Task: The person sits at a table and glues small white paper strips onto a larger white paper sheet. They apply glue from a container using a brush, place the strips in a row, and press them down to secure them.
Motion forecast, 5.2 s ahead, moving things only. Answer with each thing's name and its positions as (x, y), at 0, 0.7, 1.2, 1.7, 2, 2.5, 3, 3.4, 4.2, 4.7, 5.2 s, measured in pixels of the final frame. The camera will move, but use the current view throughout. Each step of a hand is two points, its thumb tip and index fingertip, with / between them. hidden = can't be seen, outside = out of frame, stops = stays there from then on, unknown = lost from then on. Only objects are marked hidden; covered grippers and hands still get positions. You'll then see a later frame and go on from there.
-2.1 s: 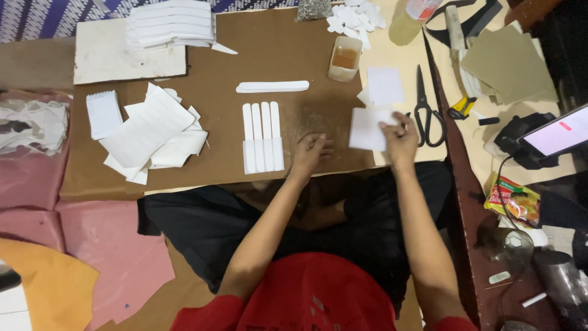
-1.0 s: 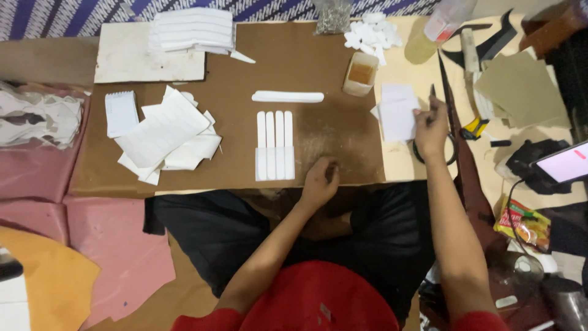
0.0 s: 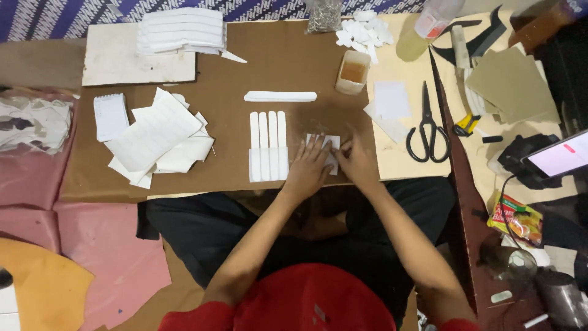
left hand: (331, 166)/(330, 142) (336, 178)/(331, 140) (337, 178)/(331, 143) (348, 188)/(337, 159) (344, 190)/(331, 163) (342, 193)/(329, 165) (341, 194)/(328, 166) (340, 194)/(329, 166) (316, 187)/(312, 177) (317, 194)/(314, 182) (317, 196)/(313, 188)
right hand: (334, 151)/(351, 130) (339, 83)/(355, 72) (353, 79)/(359, 83) (356, 84)/(363, 86) (323, 134)/(325, 131) (318, 144)/(309, 138) (323, 147)/(314, 139) (326, 147)/(312, 141) (332, 165)/(315, 161) (330, 170)/(313, 162) (324, 175)/(316, 166)

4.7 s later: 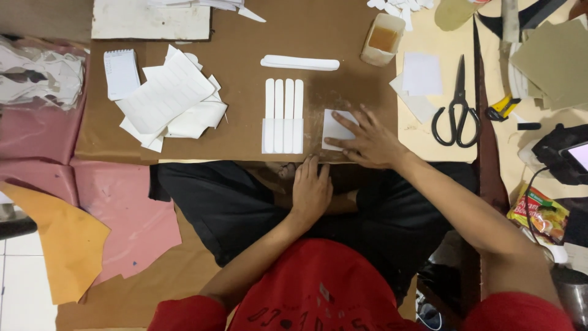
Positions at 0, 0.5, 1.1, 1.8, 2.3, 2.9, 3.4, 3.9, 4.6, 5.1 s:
left hand: (328, 176)/(327, 163) (328, 178)/(325, 169) (326, 178)/(324, 171) (324, 178)/(323, 172) (324, 178)/(323, 170) (324, 179)/(324, 167) (322, 178)/(322, 165) (323, 179)/(322, 159) (326, 180)/(335, 154) (327, 182)/(335, 154)
right hand: (345, 151)/(327, 142) (337, 157)/(330, 146) (333, 159)/(319, 148) (337, 147)/(327, 133) (336, 125)/(330, 113) (340, 141)/(340, 138) (371, 44)/(386, 27) (386, 43)/(388, 45) (359, 137)/(348, 125) (355, 139)/(351, 121)

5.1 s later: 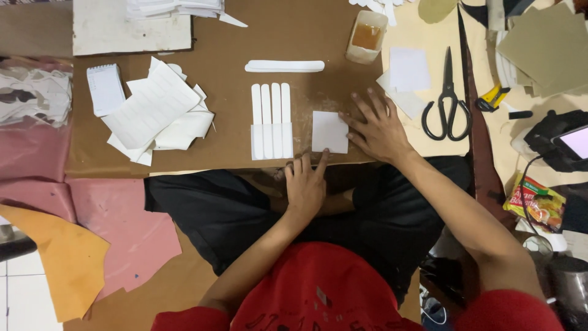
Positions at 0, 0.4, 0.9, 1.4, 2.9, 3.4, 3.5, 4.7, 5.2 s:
right hand: (346, 134)/(342, 115) (351, 136)/(341, 120) (355, 150)/(343, 136) (348, 160)/(340, 141) (346, 165)/(340, 144) (350, 125)/(356, 113) (363, 82)/(376, 70) (337, 91)/(355, 65) (321, 143)/(344, 121)

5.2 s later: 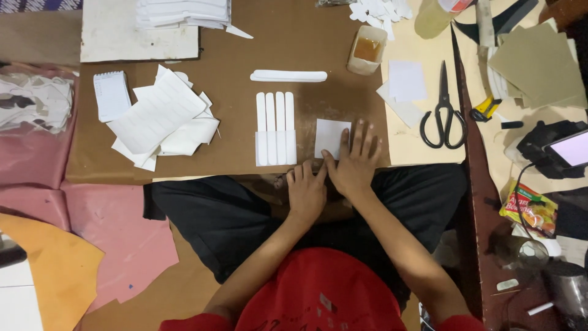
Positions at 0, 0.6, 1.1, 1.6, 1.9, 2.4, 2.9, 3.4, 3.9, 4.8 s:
left hand: (320, 183)/(326, 163) (320, 182)/(326, 161) (320, 183)/(328, 158) (319, 183)/(325, 160) (318, 185)/(319, 166) (316, 184)/(317, 177) (317, 183)/(317, 178) (316, 181)/(319, 180) (313, 180)/(317, 180) (313, 147)/(307, 143)
right hand: (322, 151)/(344, 131) (324, 143)/(328, 124) (344, 146)/(335, 137) (343, 156)/(335, 137) (343, 150)/(336, 131) (346, 160)/(341, 146) (335, 165)/(334, 140) (320, 158)/(323, 135) (333, 181)/(341, 159) (364, 164)/(365, 146)

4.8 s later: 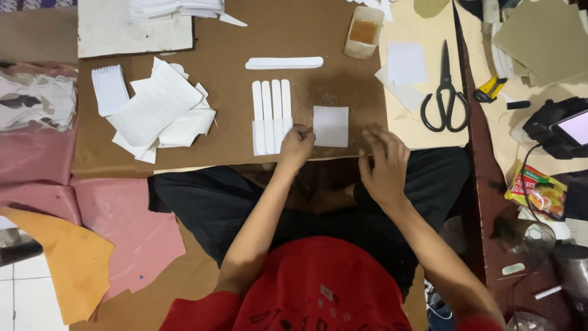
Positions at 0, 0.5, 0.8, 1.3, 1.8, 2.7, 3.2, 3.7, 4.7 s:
small white paper square: (331, 126) (331, 126) (331, 126) (330, 125) (335, 117) (316, 111) (287, 110) (271, 118) (266, 102)
left hand: (312, 135)/(306, 132) (309, 133)/(303, 132) (313, 137)/(306, 135) (310, 140)/(307, 136) (332, 121)/(320, 118) (296, 114)/(297, 108) (269, 116)/(262, 105) (259, 121)/(249, 113) (252, 110)/(248, 104)
right hand: (362, 150)/(362, 131) (329, 148)/(328, 131) (329, 146)/(327, 130) (330, 146)/(328, 130) (342, 137)/(344, 120) (339, 115)/(361, 69) (309, 112)/(331, 87) (288, 116)/(311, 101) (285, 103)/(298, 80)

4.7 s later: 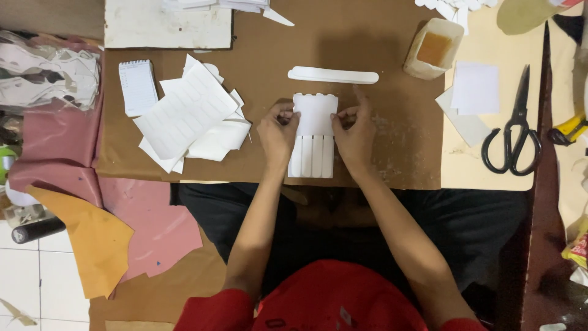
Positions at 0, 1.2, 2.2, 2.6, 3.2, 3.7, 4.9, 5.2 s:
left hand: (296, 117)/(293, 109) (295, 116)/(294, 110) (297, 113)/(284, 100) (319, 129)/(319, 104) (320, 134)/(330, 104) (341, 122)/(339, 98) (338, 116)/(336, 88) (348, 122)/(344, 92)
right hand: (337, 116)/(357, 91) (333, 116)/(361, 95) (335, 115)/(360, 94) (336, 115)/(361, 92) (337, 116)/(359, 91) (351, 125)/(378, 101) (375, 131)/(391, 118) (375, 130)/(393, 114)

